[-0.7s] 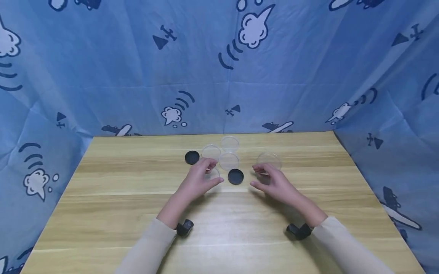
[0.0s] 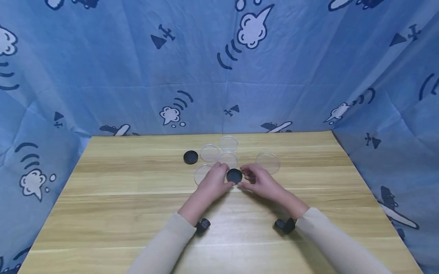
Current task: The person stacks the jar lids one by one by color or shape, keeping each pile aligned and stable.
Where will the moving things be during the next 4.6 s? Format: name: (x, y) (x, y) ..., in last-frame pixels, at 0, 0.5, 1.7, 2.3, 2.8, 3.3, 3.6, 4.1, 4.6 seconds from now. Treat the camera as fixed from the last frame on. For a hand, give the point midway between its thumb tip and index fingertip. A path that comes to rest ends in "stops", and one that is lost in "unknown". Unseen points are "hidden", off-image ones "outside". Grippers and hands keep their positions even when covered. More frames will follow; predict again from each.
black jar lid: (235, 177) (235, 176) (235, 180) (222, 182) (207, 190) (191, 197) (187, 199) stops
left hand: (239, 178) (240, 178) (241, 180) (227, 183) (211, 191) (196, 197) (192, 199) stops
right hand: (247, 177) (245, 177) (246, 180) (231, 183) (216, 191) (201, 198) (196, 199) stops

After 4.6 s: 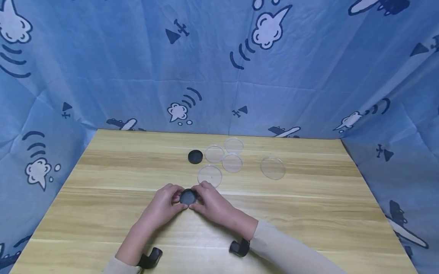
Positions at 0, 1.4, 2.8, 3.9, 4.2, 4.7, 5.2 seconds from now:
black jar lid: (195, 157) (195, 157) (196, 156) (192, 156) (191, 160) (190, 167) (187, 178)
left hand: (193, 198) (191, 165) (204, 155) (201, 156) (199, 159) (199, 167) (196, 178)

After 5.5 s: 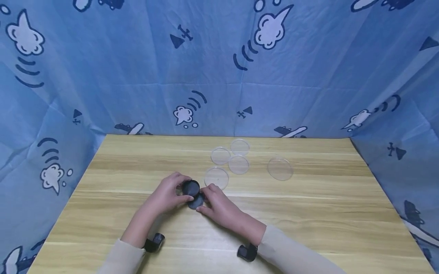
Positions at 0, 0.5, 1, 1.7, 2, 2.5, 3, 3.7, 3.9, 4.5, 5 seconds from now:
black jar lid: (191, 189) (193, 199) stops
left hand: (200, 189) (201, 199) (204, 199) (204, 199) (205, 199) (204, 198) (206, 198) (205, 199) stops

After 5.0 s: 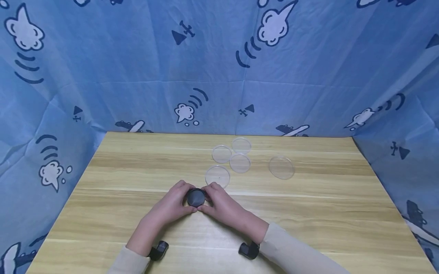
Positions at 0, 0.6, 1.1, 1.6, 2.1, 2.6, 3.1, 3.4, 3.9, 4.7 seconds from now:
clear plastic lid: (239, 163) (239, 163) (239, 163) (239, 163) (239, 163) (239, 163) (239, 163) (239, 163) (240, 164) (241, 176)
right hand: (206, 201) (206, 201) (206, 201) (210, 203) (227, 182) (251, 163) (251, 163) (250, 162) (251, 164) (251, 176)

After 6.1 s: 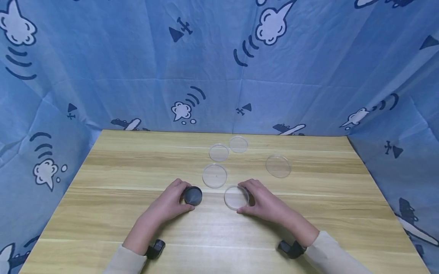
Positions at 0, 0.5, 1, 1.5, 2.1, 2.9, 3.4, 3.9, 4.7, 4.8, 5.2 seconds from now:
right hand: (245, 198) (245, 199) (245, 199) (248, 187) (254, 165) (253, 144) (249, 141) (246, 141) (248, 145) (248, 146) (248, 151)

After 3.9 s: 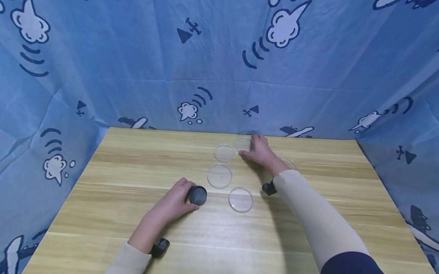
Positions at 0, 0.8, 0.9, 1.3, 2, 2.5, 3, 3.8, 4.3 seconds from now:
clear plastic lid: (244, 145) (245, 147) (245, 148) (246, 153) (245, 164) (246, 174) (245, 186) (243, 195) (243, 196)
right hand: (253, 142) (255, 146) (255, 148) (254, 153) (254, 165) (256, 174) (254, 186) (251, 196) (250, 197)

